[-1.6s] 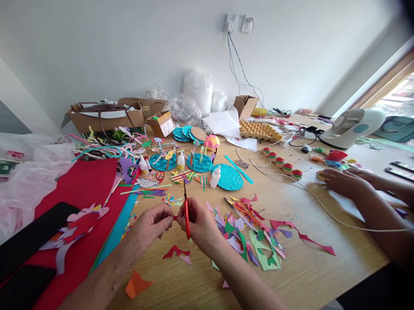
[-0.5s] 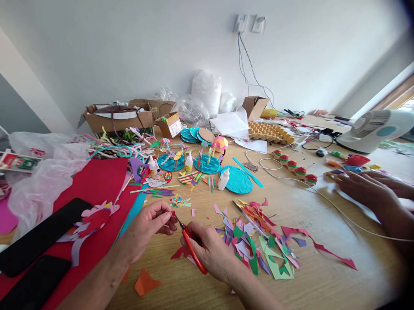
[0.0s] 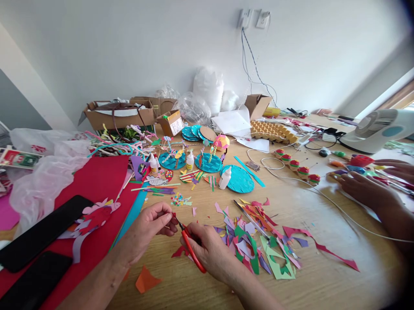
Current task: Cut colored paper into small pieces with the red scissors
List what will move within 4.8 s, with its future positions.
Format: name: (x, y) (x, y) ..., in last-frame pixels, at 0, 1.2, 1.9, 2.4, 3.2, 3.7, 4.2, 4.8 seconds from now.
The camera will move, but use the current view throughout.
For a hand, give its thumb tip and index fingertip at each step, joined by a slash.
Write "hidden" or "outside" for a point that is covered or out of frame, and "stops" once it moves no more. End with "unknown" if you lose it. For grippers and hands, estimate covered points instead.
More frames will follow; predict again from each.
red-handled scissors: (188, 241) (187, 246) (188, 227) (186, 214) (188, 246) stops
small red paper piece: (173, 215) (166, 219) (165, 220) (173, 223) stops
left hand: (176, 214)/(173, 221) (168, 219)/(166, 225) (167, 219)/(168, 225) (176, 224)/(171, 237) (169, 219)/(169, 226) (173, 221)/(171, 228) stops
right hand: (183, 236)/(190, 248) (179, 245)/(186, 258) (175, 236)/(184, 233) (177, 223)/(180, 217) (183, 242)/(189, 252) (180, 242)/(184, 256) stops

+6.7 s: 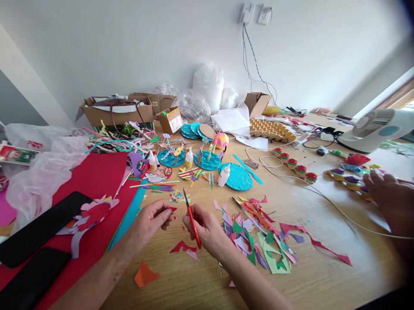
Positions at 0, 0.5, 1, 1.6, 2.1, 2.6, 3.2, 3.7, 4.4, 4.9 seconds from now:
red-handled scissors: (192, 219) (187, 237) (186, 238) (185, 242) (187, 249) (180, 214) (190, 207) (190, 208) (186, 241) (188, 242)
small red paper piece: (173, 209) (173, 207) (174, 210) (173, 215) (165, 217) (171, 218) (177, 218) (177, 217) (171, 211) (175, 213)
left hand: (175, 210)/(173, 217) (174, 208)/(175, 215) (176, 211)/(177, 217) (174, 216)/(175, 221) (170, 219)/(167, 226) (176, 230)/(177, 235) (176, 221)/(177, 227) (177, 218)/(176, 227) (172, 213)/(173, 220) (177, 216)/(178, 223)
right hand: (183, 219)/(189, 224) (183, 230)/(188, 242) (182, 231)/(186, 242) (181, 237)/(186, 250) (180, 245)/(187, 258) (180, 224)/(181, 221) (177, 216)/(184, 210) (176, 215)/(184, 210) (180, 236)/(185, 246) (182, 236)/(189, 248)

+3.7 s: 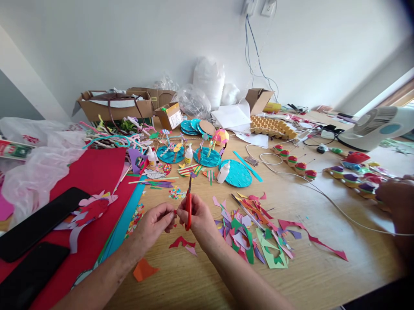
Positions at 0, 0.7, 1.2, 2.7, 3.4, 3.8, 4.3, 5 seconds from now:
red-handled scissors: (189, 204) (185, 236) (187, 238) (224, 199) (220, 205) (219, 207) stops
small red paper piece: (176, 213) (170, 207) (174, 209) (181, 222) hidden hidden hidden hidden
left hand: (176, 214)/(174, 223) (171, 209)/(172, 216) (176, 212)/(177, 219) (178, 220)/(177, 228) (170, 221)/(172, 225) (172, 226)/(175, 230) (172, 224)/(174, 230) (167, 223)/(172, 226)
right hand: (175, 211)/(183, 206) (178, 231)/(184, 242) (181, 232)/(187, 244) (220, 195)/(217, 209) (215, 200)/(213, 212) (213, 200)/(211, 212) stops

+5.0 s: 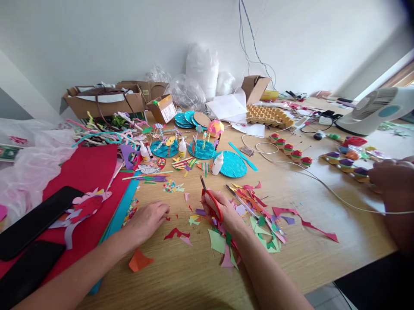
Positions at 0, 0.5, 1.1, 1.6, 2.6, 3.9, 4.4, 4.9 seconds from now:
left hand: (162, 217)/(167, 219) (163, 216)/(166, 222) (165, 217)/(169, 223) (164, 205)/(167, 209) (134, 201)/(138, 207) (165, 207)/(167, 214) (165, 216)/(168, 222) (166, 216)/(168, 221)

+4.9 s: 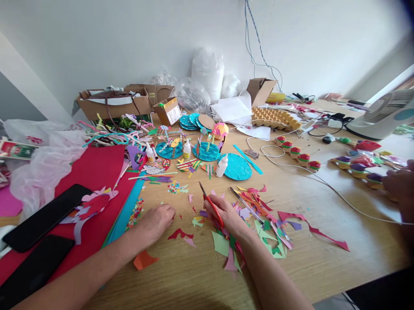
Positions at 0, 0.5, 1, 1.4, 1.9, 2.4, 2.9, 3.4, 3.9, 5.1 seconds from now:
arch-shaped red paper scrap: (180, 232) (180, 232) (180, 232) (180, 232) (180, 232) (180, 232) (180, 232) (180, 232) (180, 232) (195, 205)
left hand: (170, 216)/(172, 222) (166, 215)/(170, 222) (136, 205)/(140, 210) (147, 208)/(149, 213) (169, 217)/(172, 223) (170, 216)/(172, 223) (168, 215)/(172, 224) (146, 205)/(148, 211) unknown
right hand: (203, 200)/(208, 212) (203, 200)/(209, 212) (201, 201)/(209, 213) (200, 202)/(209, 213) (202, 201)/(209, 213) (201, 202)/(209, 213) (201, 202)/(209, 213) (201, 203)/(208, 214) (199, 206)/(206, 215) (205, 199)/(207, 204)

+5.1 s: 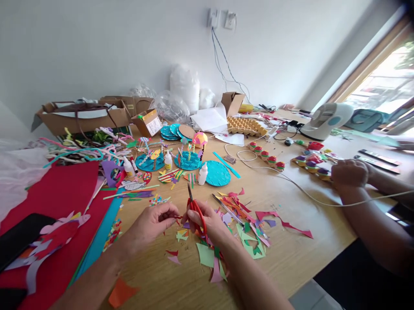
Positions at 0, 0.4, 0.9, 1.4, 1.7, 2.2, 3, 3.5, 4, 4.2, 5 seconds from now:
red-handled scissors: (195, 209) (194, 202) (199, 193) (194, 194) (196, 193) (197, 195) (200, 199) (207, 235) stops
arch-shaped red paper scrap: (177, 219) (180, 211) (179, 198) (176, 197) (176, 197) (177, 197) (177, 198) (185, 195) (194, 200) (196, 201) (200, 205)
left hand: (175, 219)/(179, 219) (176, 216)/(182, 211) (169, 192)/(176, 200) (175, 198)/(175, 207) (176, 199)/(175, 205) (167, 197)/(172, 200) (185, 202)/(184, 208) (189, 198)/(189, 202) (200, 203)/(198, 208) (201, 204)/(199, 208) (204, 207)/(204, 212)
right hand: (185, 212)/(189, 215) (180, 212)/(188, 207) (182, 196)/(190, 197) (177, 199)/(186, 197) (179, 198)/(187, 197) (183, 194)/(189, 197) (182, 199)/(192, 199) (199, 226)/(205, 238) stops

